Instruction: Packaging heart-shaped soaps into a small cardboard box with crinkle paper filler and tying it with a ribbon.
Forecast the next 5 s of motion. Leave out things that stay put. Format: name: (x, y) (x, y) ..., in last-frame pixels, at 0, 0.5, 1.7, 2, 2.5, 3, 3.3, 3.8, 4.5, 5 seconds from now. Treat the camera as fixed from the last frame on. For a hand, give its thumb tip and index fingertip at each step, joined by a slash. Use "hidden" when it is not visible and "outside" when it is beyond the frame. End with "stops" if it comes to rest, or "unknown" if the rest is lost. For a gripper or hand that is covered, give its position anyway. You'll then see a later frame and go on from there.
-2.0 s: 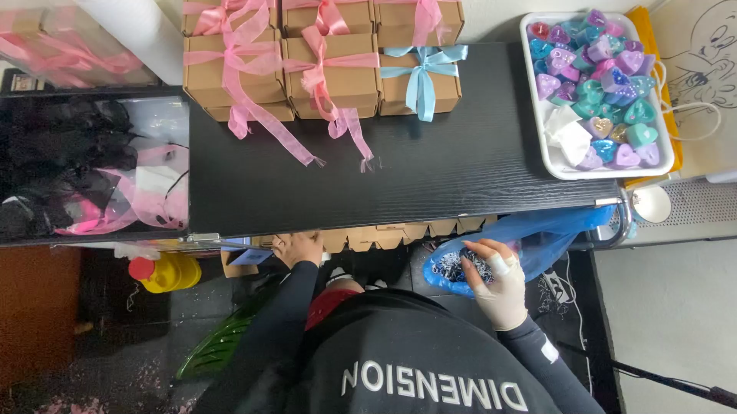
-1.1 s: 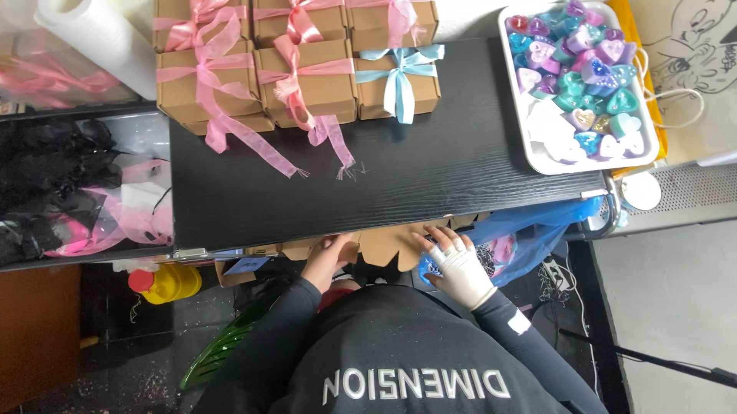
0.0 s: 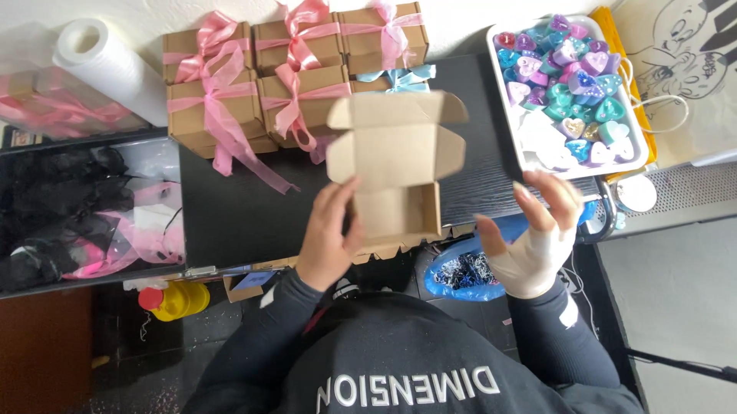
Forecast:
small open cardboard box: (394, 184) (387, 157) stops
bunch of black, white and blue crinkle paper: hidden hidden hidden hidden (445, 251) (436, 253) (438, 250) (463, 242) (449, 242) (470, 240)
blue plastic bag: (474, 267) (474, 267) (494, 253) (485, 249) (491, 245) (493, 242) (492, 241) (494, 237) stops
left hand: (361, 217)/(353, 178) (351, 192)/(315, 160) (418, 271)/(429, 247) (412, 264)/(420, 240) (413, 250)/(415, 231) (424, 266)/(420, 244) (425, 266)/(419, 250) (419, 256)/(416, 252) stops
right hand: (475, 210)/(513, 188) (479, 266)/(475, 261) (425, 272)/(430, 242) (427, 280)/(431, 265) (454, 256)/(472, 239) (438, 263)/(445, 238) (431, 268)/(435, 237) (473, 238)/(469, 229) (459, 242)/(453, 236) (485, 228)/(473, 225)

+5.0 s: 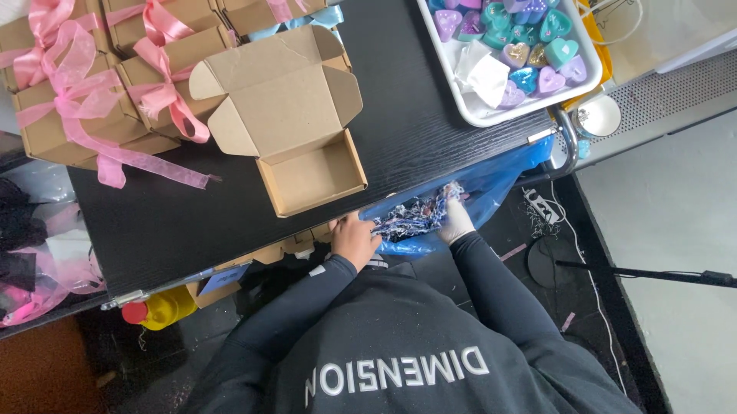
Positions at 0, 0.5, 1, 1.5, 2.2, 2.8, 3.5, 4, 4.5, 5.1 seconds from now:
bunch of black, white and blue crinkle paper: (433, 206) (416, 210) (443, 198) (448, 196) (454, 188) (453, 189) (440, 239) (320, 279) (235, 294) (280, 246)
left hand: (380, 237)/(374, 229) (379, 241)/(372, 231) (376, 239)/(370, 232) (385, 237)/(373, 215) (382, 229)/(380, 228) (382, 223)/(374, 209) (381, 213)/(417, 228) (316, 268)/(342, 230) (223, 269)/(241, 259) (279, 234)/(305, 212)
right hand: (447, 190)/(434, 189) (432, 209)/(424, 197) (444, 195)/(436, 187) (452, 185)/(441, 183) (450, 177)/(441, 175) (463, 187)/(442, 182) (432, 221)/(424, 229) (311, 278)/(307, 257) (297, 319)/(281, 287) (263, 257)/(222, 232)

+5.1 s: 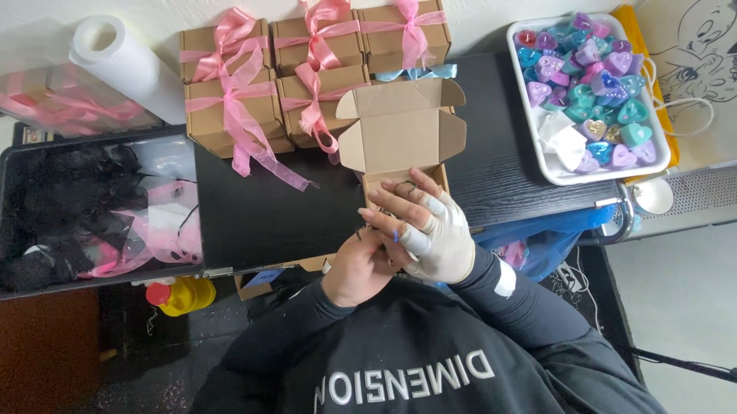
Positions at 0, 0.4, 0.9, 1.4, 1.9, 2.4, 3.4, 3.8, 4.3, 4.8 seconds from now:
bunch of black, white and blue crinkle paper: (389, 238) (426, 228) (409, 218) (402, 227) (414, 207) (413, 194) (401, 202) stops
left hand: (382, 229)/(405, 215) (374, 235)/(428, 202) (365, 188)/(415, 181) (378, 190)/(422, 175) (399, 198)/(427, 195) (430, 214)/(440, 168) (396, 242)/(377, 222) (406, 247)/(401, 209) (392, 238)/(393, 202) (393, 242)/(384, 213)
right hand: (380, 244)/(364, 214) (417, 230)/(427, 219) (393, 274)/(375, 224) (402, 240)/(392, 205) (400, 218)/(392, 188) (472, 215)/(468, 187) (422, 253)/(430, 211) (413, 254)/(417, 210) (425, 243)/(427, 199) (419, 237)/(430, 210)

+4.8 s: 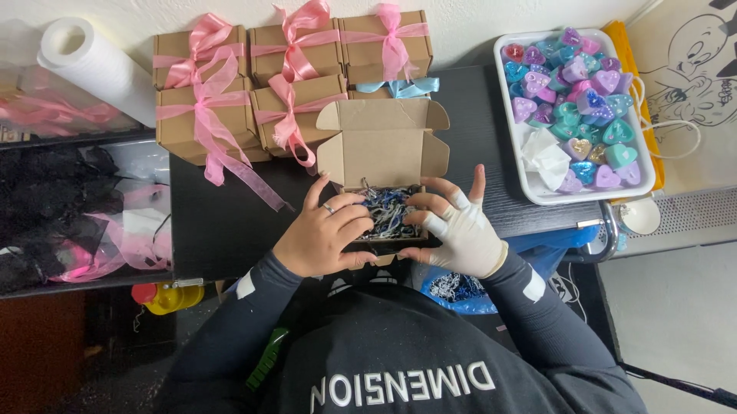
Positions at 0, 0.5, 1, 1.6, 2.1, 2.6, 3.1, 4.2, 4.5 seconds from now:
bunch of black, white and blue crinkle paper: (386, 214) (380, 204) (382, 213) (384, 217) (380, 211) (374, 225) (378, 215) (370, 212) (357, 217)
left hand: (375, 259)/(366, 228) (369, 255)/(368, 220) (369, 254)/(357, 244) (369, 255)/(353, 246) (373, 252)/(362, 230) (365, 250)/(362, 221) (379, 253)/(367, 201) (370, 254)/(329, 191) (370, 264)/(337, 190)
right hand: (402, 255)/(413, 227) (366, 256)/(368, 237) (385, 251)/(395, 232) (387, 263)/(397, 231) (367, 257)/(368, 245) (357, 253)/(365, 204) (365, 265)/(377, 221) (348, 258)/(357, 220) (340, 270)/(348, 212)

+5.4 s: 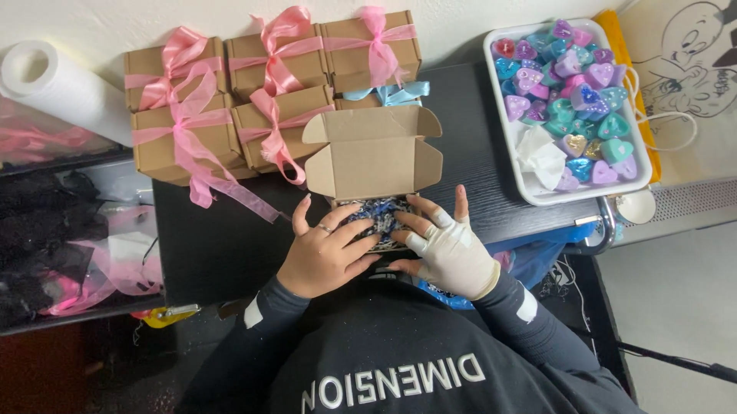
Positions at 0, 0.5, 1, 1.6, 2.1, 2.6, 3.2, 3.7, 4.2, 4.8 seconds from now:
crumpled white tissue: (539, 156) (541, 150) (554, 172) (520, 190) (489, 206) hidden hidden hidden hidden (532, 234)
dark blue heart-shaped soap: (587, 100) (587, 100) (587, 100) (592, 105) (459, 193) (442, 205) (442, 205) (442, 205) (442, 205) (455, 226)
lilac heart-shaped soap: (568, 64) (568, 64) (568, 64) (568, 64) (568, 64) (568, 64) (539, 80) (474, 197) (474, 204) (474, 204)
left hand: (378, 259)/(377, 238) (372, 254)/(371, 231) (371, 256)/(369, 233) (368, 252)/(368, 235) (367, 251)/(367, 234) (367, 252)/(367, 235) (367, 251)/(368, 235) (388, 270)/(376, 226) (451, 225)/(435, 184) (456, 241)/(456, 198)
right hand: (395, 265)/(402, 232) (530, 177)/(547, 157) (578, 146)/(592, 157) (573, 106)/(608, 104) (455, 202)/(478, 179) (492, 148)/(514, 114) (519, 89)/(552, 72) (463, 210)/(487, 189) (478, 214)/(504, 193) (538, 220)/(567, 185)

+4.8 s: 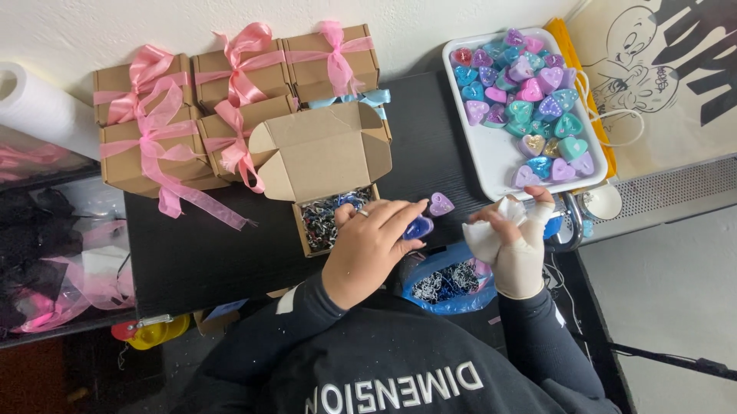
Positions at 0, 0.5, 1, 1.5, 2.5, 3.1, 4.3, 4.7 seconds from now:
crumpled white tissue: (489, 232) (413, 226) (403, 229) (415, 258) (387, 283) hidden (390, 262) (387, 266)
dark blue heart-shaped soap: (417, 228) (389, 246) (387, 250) (389, 258) (403, 273) (340, 265) (269, 251) (269, 251)
lilac heart-shaped soap: (440, 205) (440, 205) (440, 205) (440, 205) (440, 205) (440, 205) (361, 254) (345, 268)
left hand: (419, 243)/(416, 201) (397, 272)/(379, 214) (404, 281)/(372, 216) (408, 280)/(398, 232) (415, 304)/(412, 254) (360, 294)/(348, 247) (322, 276)/(308, 246) (331, 277)/(340, 251)
right hand: (498, 220)/(523, 185) (413, 240)/(428, 218) (405, 261)/(410, 239) (414, 277)/(426, 270) (416, 279)/(388, 250) (417, 266)/(408, 243) (355, 277)/(364, 227) (365, 296)/(361, 213)

